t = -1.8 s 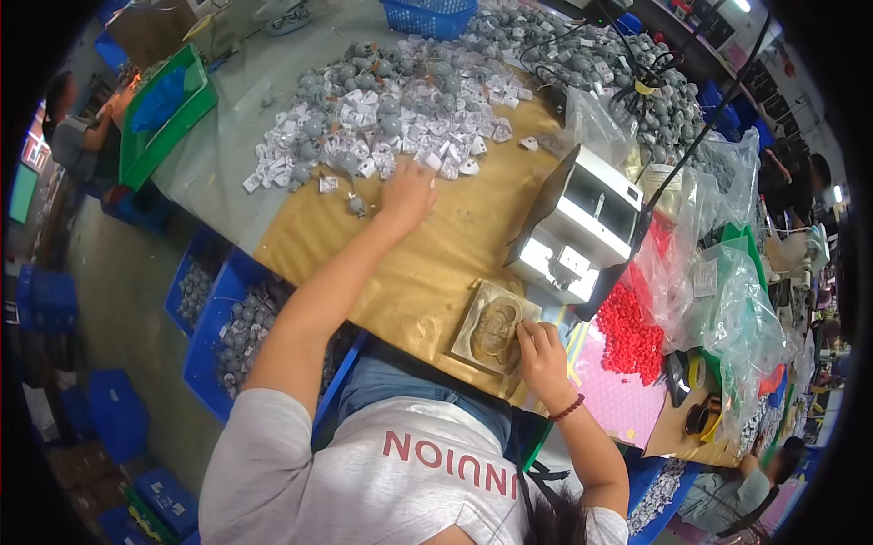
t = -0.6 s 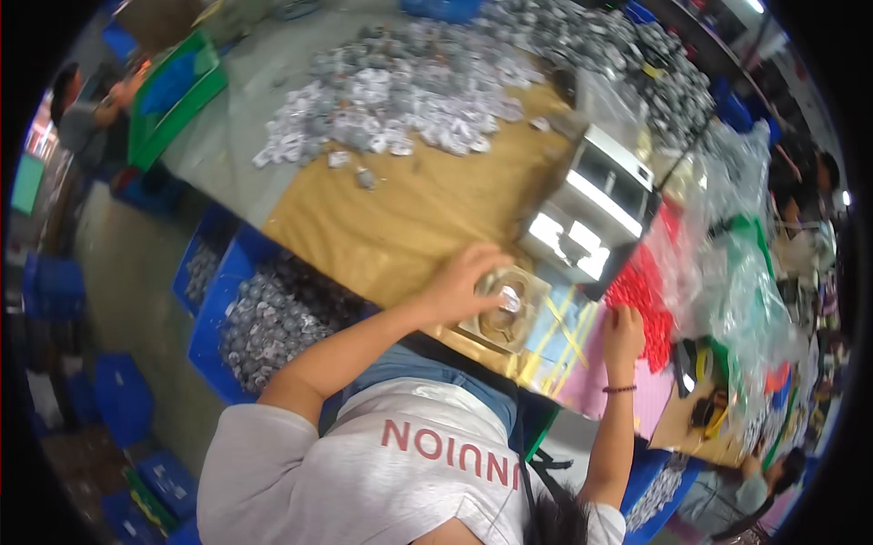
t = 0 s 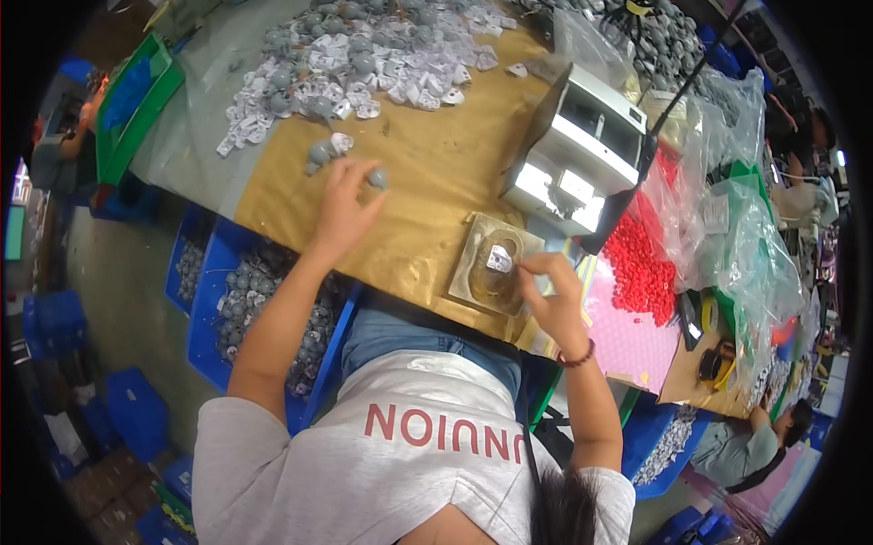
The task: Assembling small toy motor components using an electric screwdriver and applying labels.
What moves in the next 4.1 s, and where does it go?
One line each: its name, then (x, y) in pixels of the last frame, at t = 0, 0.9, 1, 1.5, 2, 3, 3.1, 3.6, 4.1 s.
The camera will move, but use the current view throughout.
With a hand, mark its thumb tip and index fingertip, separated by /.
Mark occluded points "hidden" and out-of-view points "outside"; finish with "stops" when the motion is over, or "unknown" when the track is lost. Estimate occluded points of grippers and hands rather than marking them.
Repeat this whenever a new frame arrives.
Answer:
gray pull-string toy: (375, 177) (459, 265) (453, 264) (479, 267) (482, 265) (485, 256) (484, 255) (484, 255) (501, 248)
left hand: (386, 200)/(378, 167) (474, 289)/(472, 239) (468, 291)/(458, 243) (485, 282)/(482, 251) (485, 278)/(486, 248) (472, 276)/(499, 262) (473, 277)/(500, 262) (473, 278)/(501, 262) (483, 270)/(500, 251)
right hand: (525, 272)/(529, 269) (482, 275)/(482, 246) (501, 278)/(494, 262) (507, 278)/(501, 261) (508, 291)/(504, 277) (542, 308)/(548, 283) (536, 301)/(545, 280) (551, 263)/(553, 238) (503, 258)/(520, 236)

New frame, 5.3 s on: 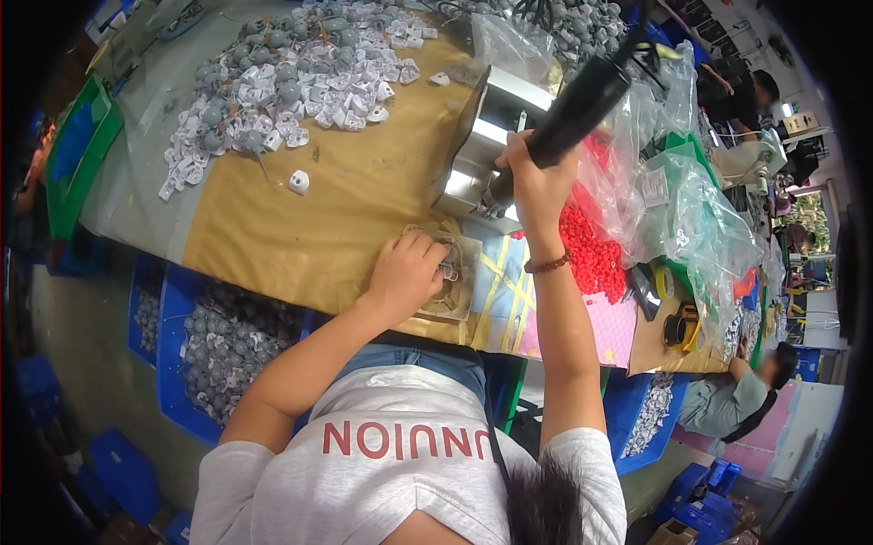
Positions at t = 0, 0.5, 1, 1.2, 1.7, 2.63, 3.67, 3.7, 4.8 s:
black electric screwdriver: (562, 125) (537, 200) (536, 232) (537, 246) (547, 213) (552, 190) stops
white plastic toy shell: (297, 181) (297, 181) (297, 181) (297, 181) (297, 181) (297, 181) (297, 181) (302, 184) (436, 266)
left hand: (438, 277)/(443, 252) (437, 277)/(443, 250) (438, 272)/(444, 254) (438, 273)/(443, 254) (437, 272)/(442, 247) (437, 278)/(443, 254) (296, 194)/(289, 178) (298, 194)/(292, 178) (377, 224)/(373, 195)
right hand: (513, 136)/(527, 134) (463, 223)/(480, 211) (452, 242)/(464, 231) (446, 250)/(464, 246) (476, 226)/(490, 221) (461, 225)/(459, 229) (508, 307)/(507, 301) (521, 308)/(522, 302) (448, 277)/(448, 272)

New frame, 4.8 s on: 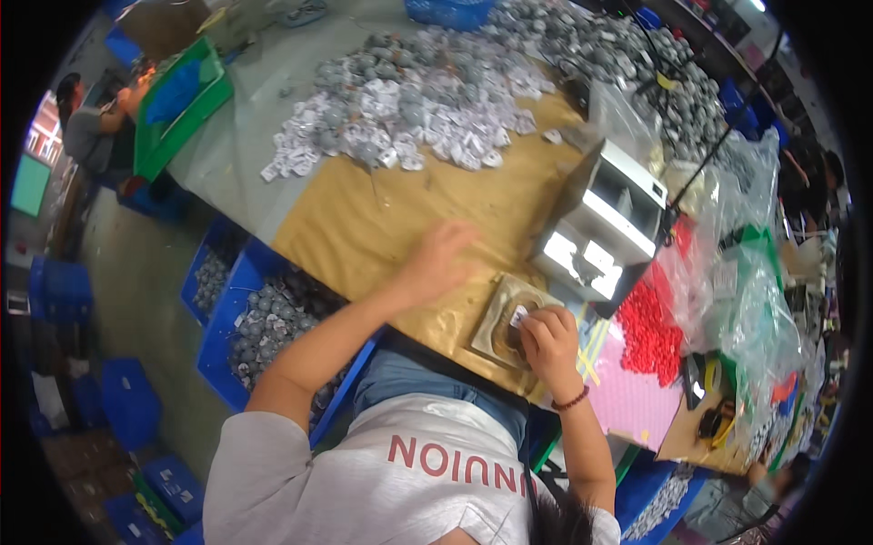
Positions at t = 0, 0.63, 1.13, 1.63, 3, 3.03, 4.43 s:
gray pull-string toy: hidden hidden (469, 229) (494, 339) (510, 315) (510, 315) (529, 310)
left hand: (473, 264)/(475, 235) (391, 113)/(394, 107) (453, 186)/(464, 191) (536, 303)/(547, 304) (496, 341)/(522, 322) (497, 339)/(521, 321) (499, 332)/(514, 322)
right hand: (524, 328)/(527, 324) (541, 329)/(552, 311) (552, 315)/(551, 306) (551, 309)/(562, 287) (564, 346)/(566, 326) (564, 349)/(567, 329) (533, 322)/(539, 293)

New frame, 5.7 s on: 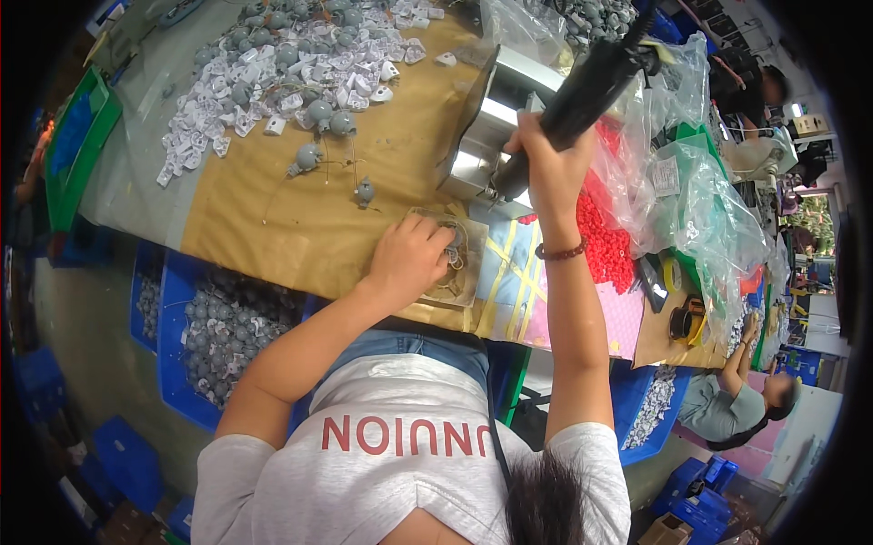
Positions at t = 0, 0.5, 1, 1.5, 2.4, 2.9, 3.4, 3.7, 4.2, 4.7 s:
black electric screwdriver: (570, 116) (552, 189) (557, 253) (575, 197) (562, 180) stops
white plastic toy shell: (274, 125) (274, 125) (274, 125) (274, 125) (274, 125) (274, 125) (279, 138) (439, 260) (440, 255) (444, 249)
left hand: (442, 258)/(450, 237) (442, 259)/(447, 238) (441, 260)/(448, 242) (444, 256)/(446, 230) (429, 271)/(436, 250) (268, 184)/(272, 167) (293, 154)/(290, 129) (430, 266)/(433, 246) (439, 267)/(443, 245) (323, 183)/(320, 149)
right hand: (521, 119)/(538, 114) (477, 201)/(503, 185) (468, 238)/(480, 224) (524, 197)/(541, 181) (489, 202)/(474, 194) (574, 242)/(575, 229) (571, 241)/(572, 232) (577, 240)/(580, 228) (453, 259)/(456, 252) (451, 273)/(448, 257)

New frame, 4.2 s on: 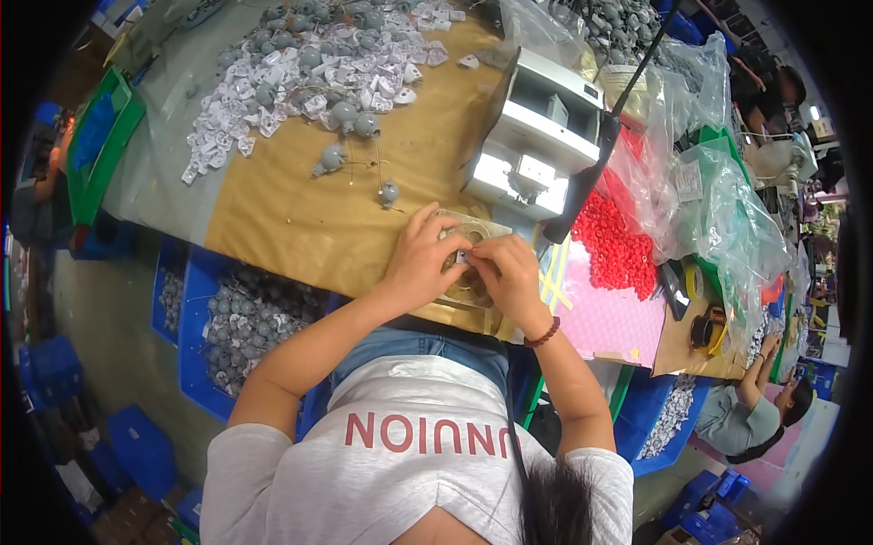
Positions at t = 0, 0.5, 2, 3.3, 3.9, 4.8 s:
gray pull-string toy: (331, 158) (336, 162) (423, 266) (442, 254) (455, 258) (454, 254)
left hand: (462, 268)/(465, 247) (348, 184)/(344, 150) (440, 292)/(442, 240) (439, 277)/(455, 253) (447, 283)/(466, 256) (448, 280)/(465, 259)
right hand: (475, 261)/(478, 253) (473, 275)/(471, 259) (486, 269)/(495, 231) (486, 284)/(472, 259) (503, 255)/(508, 230) (511, 255)/(507, 236)

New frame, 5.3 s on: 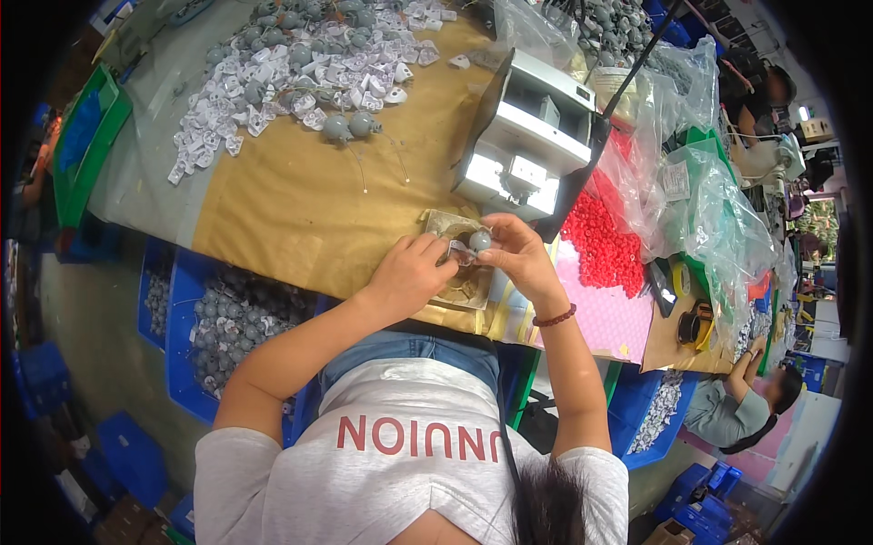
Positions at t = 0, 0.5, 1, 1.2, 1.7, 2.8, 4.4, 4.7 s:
black electric screwdriver: (574, 180) (574, 180) (591, 178) (658, 194) (582, 133) (561, 189) (577, 182) (577, 182)
gray pull-string toy: (447, 253) (466, 243) stops
left hand: (437, 281)/(452, 262) (451, 265)/(460, 245) stops
right hand: (482, 253)/(480, 226) (470, 253)/(476, 213) (573, 183)/(599, 168) (604, 166)/(640, 155) (535, 130)/(563, 101) (495, 194)/(533, 152) (479, 220)/(476, 212) (477, 207)/(472, 204)

